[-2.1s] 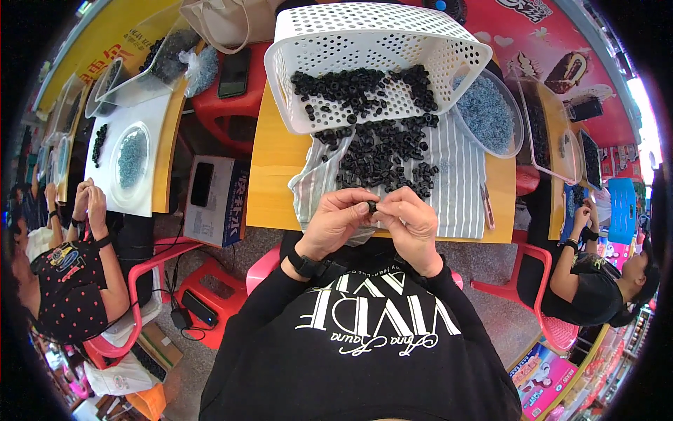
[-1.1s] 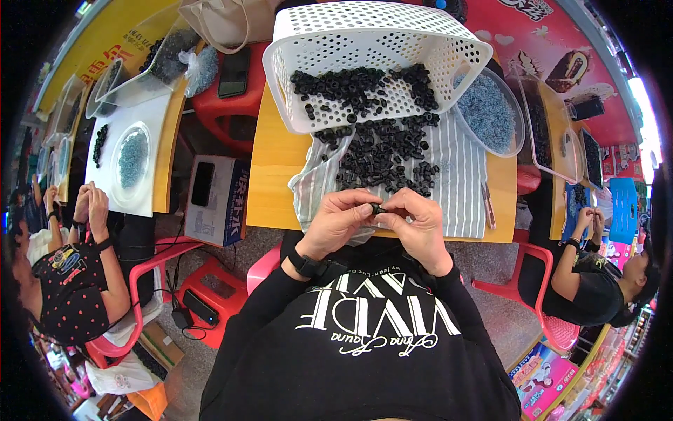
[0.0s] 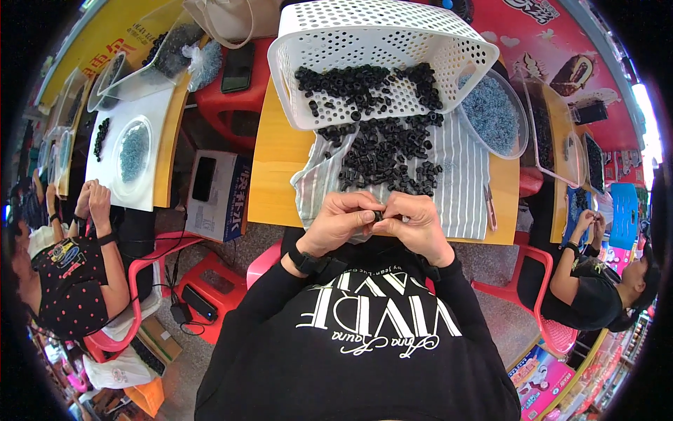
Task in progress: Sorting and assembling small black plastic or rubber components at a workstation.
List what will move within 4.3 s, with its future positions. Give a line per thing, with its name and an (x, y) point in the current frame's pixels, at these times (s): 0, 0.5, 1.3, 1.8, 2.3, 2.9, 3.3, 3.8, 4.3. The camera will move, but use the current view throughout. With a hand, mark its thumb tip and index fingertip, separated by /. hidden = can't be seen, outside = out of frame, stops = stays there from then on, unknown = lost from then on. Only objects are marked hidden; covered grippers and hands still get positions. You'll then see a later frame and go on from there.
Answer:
red-handled thread snips: (491, 207) (491, 207) (490, 196) (492, 209) (388, 206) (395, 207) (401, 208) (464, 197) (410, 215)
small black plastic wheel part: (377, 216) (380, 212) (378, 200) (374, 196) (372, 196) (375, 197) (378, 199) stops
left hand: (371, 213)/(381, 210) (374, 213)/(388, 205) (368, 198)/(386, 192) (366, 197)/(381, 187) (368, 198)/(380, 186) (375, 201)/(383, 190) (374, 204)/(383, 188) (369, 202)/(386, 188) (374, 201)/(387, 192)
right hand: (375, 226)/(390, 222) (379, 219)/(394, 217) (490, 201)/(495, 197) (495, 203)/(489, 198) (395, 219)/(393, 203) (390, 226)/(392, 216) (404, 219)/(406, 207) (459, 204)/(464, 194) (412, 225)/(417, 209)

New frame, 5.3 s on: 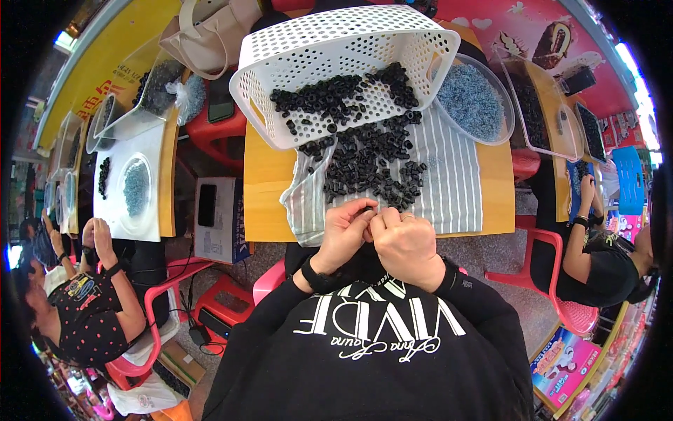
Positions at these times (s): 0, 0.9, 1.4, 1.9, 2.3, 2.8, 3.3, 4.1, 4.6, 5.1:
small black plastic wheel part: (369, 209) (367, 211) (369, 217) (376, 216) (376, 212) (379, 214) (383, 213) (386, 217) (384, 215) (382, 214)
left hand: (371, 211)/(378, 205) (356, 206)/(372, 180) (358, 217)/(371, 182) (368, 212)/(372, 210) (368, 207)/(373, 207) (370, 211)/(371, 209) (371, 211)/(377, 210) (369, 210)/(372, 213) (371, 212)/(374, 209) (369, 210)/(374, 201)
right hand: (383, 233)/(387, 227) (416, 211)/(412, 193) (369, 224)/(362, 212) (377, 223)/(378, 215) (374, 218)/(376, 211) (374, 224)/(382, 211) (383, 220)/(389, 210) (387, 222)/(388, 211) (384, 219)/(392, 208) (379, 221)/(385, 209)

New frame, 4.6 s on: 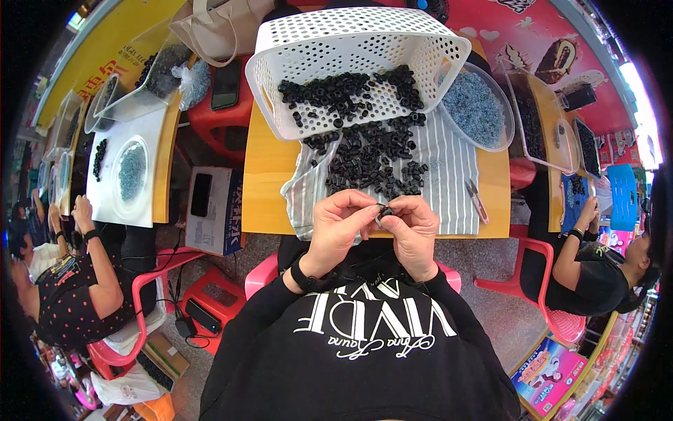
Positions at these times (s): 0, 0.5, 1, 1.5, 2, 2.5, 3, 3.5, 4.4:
small black plastic wheel part: (385, 212) (383, 211) (379, 207) (375, 204) (370, 202) (366, 202) (372, 204) (375, 210) (373, 212)
small black plastic cap: hidden hidden hidden hidden (437, 204) (434, 208) (397, 211) (380, 212) hidden
left hand: (373, 208)/(375, 205) (370, 206)/(376, 197) (366, 197)/(377, 197) (366, 204)/(371, 194) (362, 204)/(370, 191) (357, 203)/(366, 192) (362, 205)/(373, 194) (365, 210)/(373, 196) (366, 213)/(374, 202)
right hand: (385, 216)/(394, 206) (379, 218)/(386, 207) (371, 216)/(384, 202) (377, 211)/(375, 198) (439, 207)/(436, 196) (438, 215)/(442, 207) (402, 218)/(401, 211) (383, 217)/(385, 212) (379, 218)/(383, 215)

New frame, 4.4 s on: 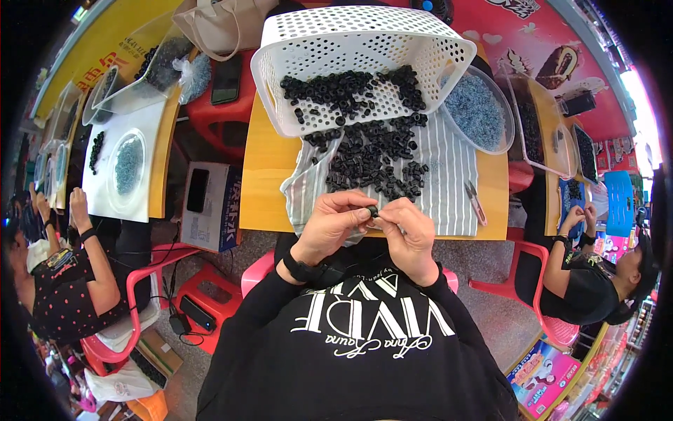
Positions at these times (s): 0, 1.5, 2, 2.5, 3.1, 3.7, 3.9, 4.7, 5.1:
small black plastic wheel part: (373, 212) (372, 221) (372, 225) (373, 224) (374, 221) hidden hidden hidden hidden
left hand: (366, 212)/(374, 202) (367, 219)/(375, 214) (367, 222)/(373, 218) (368, 218)/(382, 198) (369, 219)/(384, 197) (360, 205)/(378, 186) (358, 211)/(378, 192) (401, 248)/(408, 219) (392, 245)/(398, 231)
right hand: (379, 217)/(384, 214) (373, 228)/(384, 225) (366, 235)/(374, 221) (368, 235)/(370, 214) (366, 235)/(369, 216) (372, 218)/(369, 206) (371, 223)/(370, 213) (359, 233)/(355, 222) (356, 228)/(345, 220)

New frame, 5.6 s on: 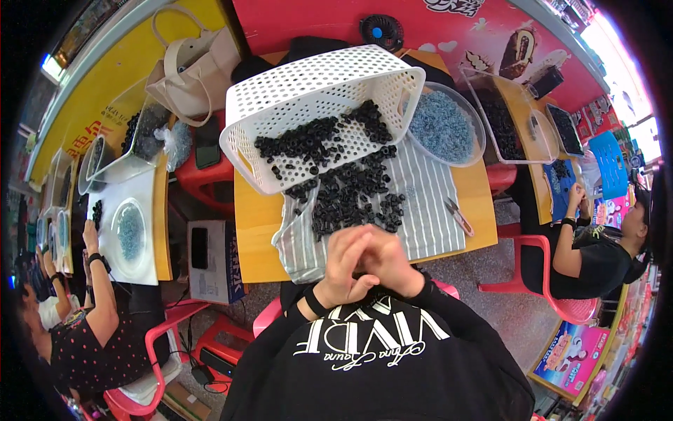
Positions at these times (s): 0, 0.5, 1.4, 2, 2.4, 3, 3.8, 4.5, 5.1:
small black plastic wheel part: hidden (379, 246) (518, 132) hidden hidden hidden hidden hidden hidden
small black plastic wheel part: hidden hidden hidden hidden hidden hidden hidden (353, 177) (356, 240)
left hand: (382, 272)/(372, 236) (371, 254)/(373, 245) (350, 242)/(351, 239) (349, 242)/(350, 236) (361, 249)/(362, 242) (348, 250)/(356, 239) (352, 248)/(358, 241) (353, 248)/(357, 241) (353, 251)/(351, 231)
right hand: (361, 254)/(357, 251) (381, 247)/(379, 242) (513, 143)/(523, 127) (457, 389)/(460, 380) (485, 261)/(484, 260) (379, 237)/(385, 234) (354, 196)/(357, 190) (357, 180)/(355, 172) (364, 239)/(358, 220)

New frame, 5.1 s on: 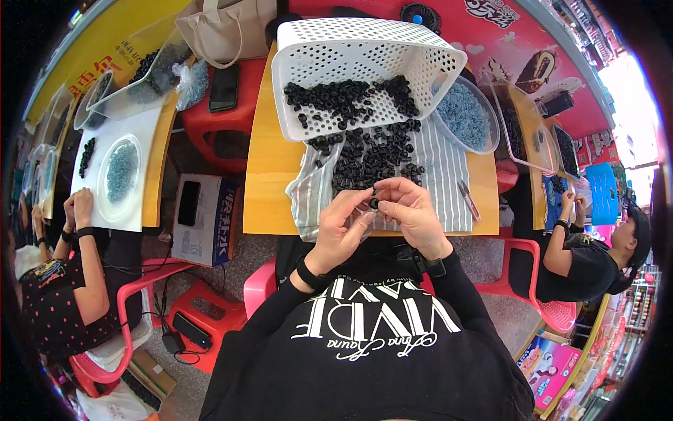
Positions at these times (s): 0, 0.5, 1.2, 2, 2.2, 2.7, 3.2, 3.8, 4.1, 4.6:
small black plastic wheel part: (374, 203) (368, 211) (368, 208) (370, 214) (372, 215) (362, 210) (360, 206) (365, 209) stops
left hand: (370, 214)/(372, 192) (368, 217)/(368, 206) (362, 213)/(373, 202) (366, 221)/(372, 207) (368, 223)/(375, 211) (360, 217)/(369, 208) (355, 210)/(364, 198) (358, 214)/(365, 199) (363, 216)/(370, 203) (361, 217)/(370, 205)
right hand: (383, 203)/(378, 184) (383, 212)/(382, 205) (433, 192)/(435, 187) (380, 218)/(378, 213) (380, 217)/(381, 214) (406, 201)/(405, 202) (390, 208)/(387, 204) (374, 214)/(375, 211) stops

